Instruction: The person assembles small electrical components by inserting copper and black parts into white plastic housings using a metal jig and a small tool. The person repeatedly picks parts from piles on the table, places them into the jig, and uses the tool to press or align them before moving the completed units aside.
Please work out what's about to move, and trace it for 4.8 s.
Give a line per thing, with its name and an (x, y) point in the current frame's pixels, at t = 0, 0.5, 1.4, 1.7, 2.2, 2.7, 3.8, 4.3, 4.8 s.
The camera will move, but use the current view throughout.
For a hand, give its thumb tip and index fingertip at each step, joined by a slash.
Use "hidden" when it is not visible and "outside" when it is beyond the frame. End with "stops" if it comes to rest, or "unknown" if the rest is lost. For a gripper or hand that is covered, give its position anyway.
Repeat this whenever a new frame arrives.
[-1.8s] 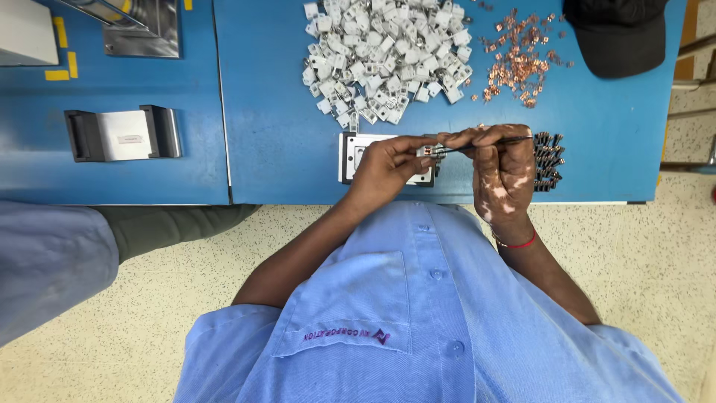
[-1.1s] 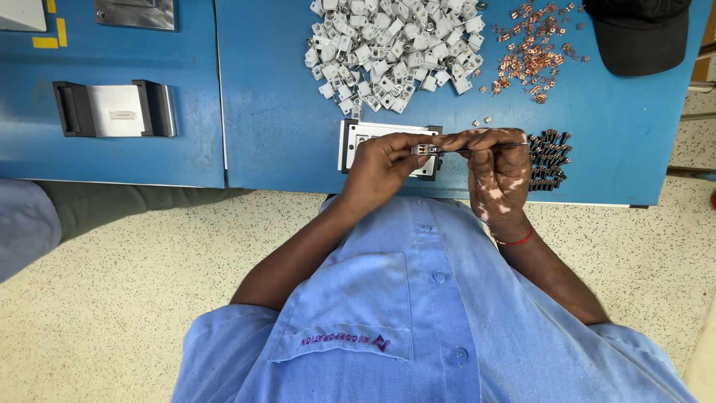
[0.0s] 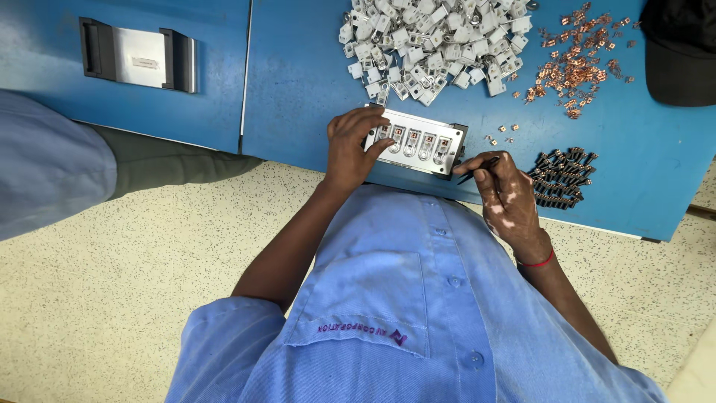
black tweezers: (479, 169) (485, 168) (576, 153) (633, 162) (615, 164) (641, 171) hidden hidden hidden
five-slot metal jig plate: (412, 142) (412, 142) (412, 142) (412, 142) (392, 138) (220, 66) (33, 120) stops
white plastic housing: (370, 132) (368, 127) (349, 126) (356, 123) (361, 133) (178, 58) (74, 60) stops
left hand: (391, 142)/(385, 122) (365, 137)/(369, 116) (360, 156)/(352, 150) (356, 125)/(355, 105) (382, 157)/(384, 156) (200, 79)/(214, 70) (178, 131)/(178, 130) (226, 135)/(214, 134) (239, 136)/(227, 130)
right hand: (475, 166)/(474, 167) (484, 165)/(482, 168) (569, 153)/(565, 148) (635, 152)/(628, 152) (623, 162)/(608, 163) (654, 175)/(633, 176) unknown

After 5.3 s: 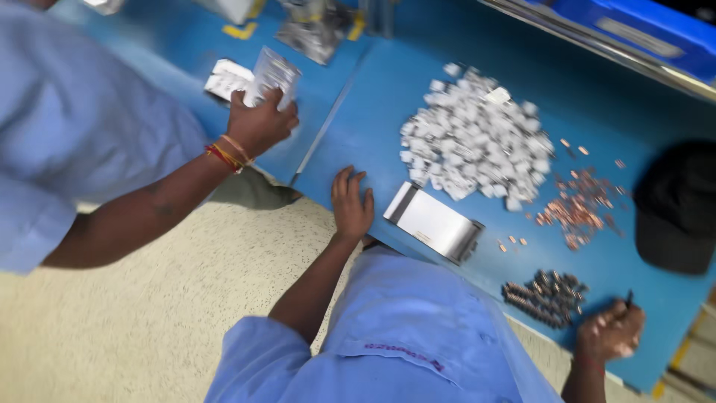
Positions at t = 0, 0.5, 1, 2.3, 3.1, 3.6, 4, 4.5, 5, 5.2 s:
black tweezers: (625, 305) (634, 311) (625, 306) (612, 299) (598, 268) (585, 268) (559, 246) (536, 247) (564, 252) (563, 257)
five-slot metal jig plate: (272, 81) (272, 81) (356, 106) (435, 204) (470, 216) stops
left hand: (371, 188)/(363, 172) (400, 154)/(398, 136) (373, 116)/(340, 88) (417, 201)/(421, 201) (494, 267)/(499, 255) (494, 249)/(492, 249) (490, 249)/(487, 250) (487, 250)/(485, 251) stops
right hand: (639, 314)/(623, 327) (638, 303)/(624, 310) (630, 301)/(621, 301) (614, 290)/(605, 295) (600, 281)/(603, 268) (585, 278)/(589, 272) (555, 258)/(565, 254) (536, 255)/(539, 245) (556, 254)/(562, 249) (555, 258)/(559, 255)

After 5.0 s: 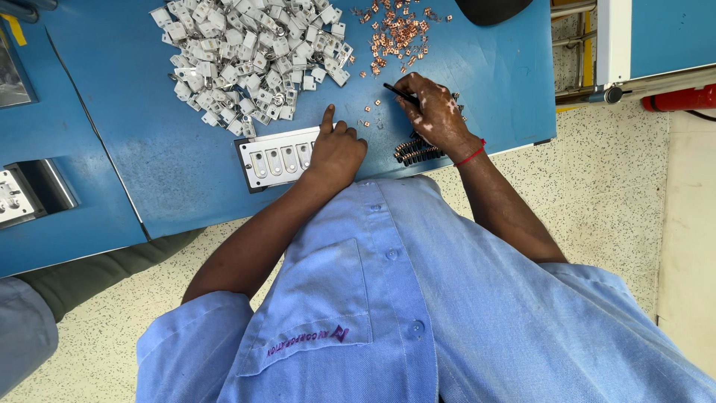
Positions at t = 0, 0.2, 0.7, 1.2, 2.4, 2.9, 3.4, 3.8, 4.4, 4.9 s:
black tweezers: (403, 95) (406, 100) (409, 112) (411, 116) (407, 107) (391, 128) (374, 138) (367, 186) (377, 144) (376, 132)
white plastic housing: hidden hidden hidden hidden hidden hidden hidden hidden (263, 102) (344, 136)
left hand: (347, 155)/(351, 152) (347, 154)/(353, 151) (354, 152)/(357, 148) (356, 138)/(366, 130) (360, 146)/(364, 143) (360, 133)/(361, 127) (355, 142)/(355, 137) (281, 108)/(274, 89) (285, 108)/(275, 91) (356, 147)/(355, 128)
right hand: (398, 103)/(399, 94) (401, 108)/(402, 101) (395, 120)/(401, 121) (398, 129)/(401, 123) (407, 116)/(410, 109) (375, 138)/(382, 124) (362, 149)/(371, 111) (358, 200)/(357, 192) (363, 156)/(368, 148) (355, 136)/(360, 117)

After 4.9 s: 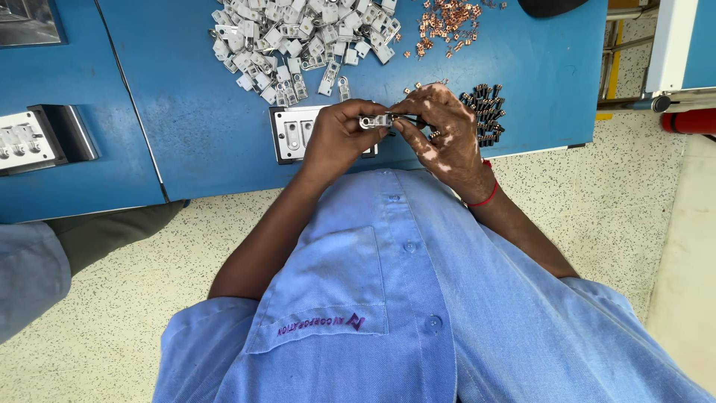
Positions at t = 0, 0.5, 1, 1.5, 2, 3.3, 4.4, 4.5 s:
black tweezers: (414, 119) (411, 111) (440, 96) (413, 123) (435, 95) (463, 102) (467, 108) (440, 103)
white plastic housing: (376, 121) (375, 118) (377, 118) (374, 132) (351, 126) stops
left hand: (386, 133)/(387, 114) (385, 127)/(386, 109) (386, 129)/(388, 111) (386, 137)/(388, 118) (362, 134)/(351, 115) outside (388, 56)/(380, 48) (388, 56)/(380, 48)
right hand: (392, 121)/(400, 101) (388, 122)/(401, 102) (438, 99)/(438, 90) (420, 120)/(416, 118) (429, 104)/(433, 98) (445, 114)/(454, 114) (454, 116)/(458, 117) (432, 113)/(436, 113)

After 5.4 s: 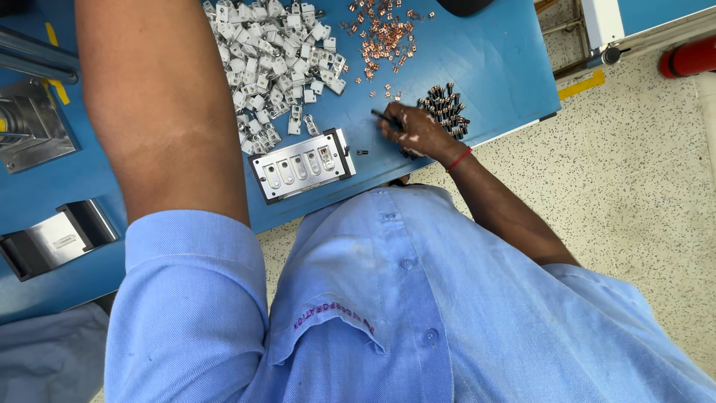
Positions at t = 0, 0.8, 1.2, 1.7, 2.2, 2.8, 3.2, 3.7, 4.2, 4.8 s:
black tweezers: (388, 120) (480, 121) (488, 100) (432, 123) (374, 133) (359, 155) (364, 177) (352, 149) (345, 145) (345, 157)
white plastic housing: hidden hidden hidden hidden hidden hidden (287, 133) (324, 151) (325, 157) (327, 166)
handful of small black parts: hidden hidden (385, 140) (364, 154) stops
left hand: (283, 28)/(283, 41) (413, 153)/(408, 148) (398, 154)/(403, 145) (346, 142)/(354, 130) (332, 157)/(339, 147) (309, 143)/(303, 133) (290, 138)/(283, 123) (318, 155)/(317, 145) (333, 163)/(328, 149) (336, 174)/(333, 153)
right hand: (384, 130)/(388, 125) (458, 125)/(469, 123) (470, 110)/(478, 107) (416, 133)/(422, 129) (359, 150)/(363, 134) (346, 172)/(346, 158) (350, 192)/(349, 182) (337, 156)/(339, 147) (337, 145)/(330, 141) (343, 155)/(340, 152)

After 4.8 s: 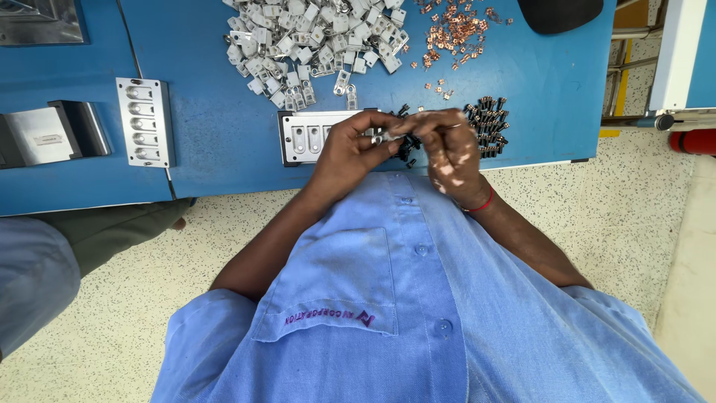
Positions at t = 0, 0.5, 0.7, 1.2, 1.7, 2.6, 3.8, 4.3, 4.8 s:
black tweezers: (425, 130) (450, 99) (420, 102) (448, 112) (464, 115) (425, 125) (429, 124) (433, 121) (466, 102)
white plastic housing: (383, 137) (341, 133) (341, 133) (343, 130) (343, 130) hidden hidden hidden hidden
white plastic housing: (351, 97) (351, 97) (351, 97) (351, 97) (351, 97) (351, 97) (391, 119) (410, 118) (410, 120)
left hand: (394, 147)/(397, 124) (343, 141)/(336, 122) (344, 138)/(336, 117) (346, 139)/(342, 120) (401, 105)/(408, 94) (395, 126)/(386, 120) (392, 130)/(385, 116) (405, 130)/(406, 114) (408, 129)/(410, 112)
right hand: (425, 127)/(421, 124) (441, 101)/(438, 100) (424, 111)/(426, 100) (436, 120)/(447, 120) (448, 123)/(456, 119) (406, 133)/(408, 121) (412, 127)/(414, 117) (412, 121)/(413, 103) (468, 103)/(466, 96)

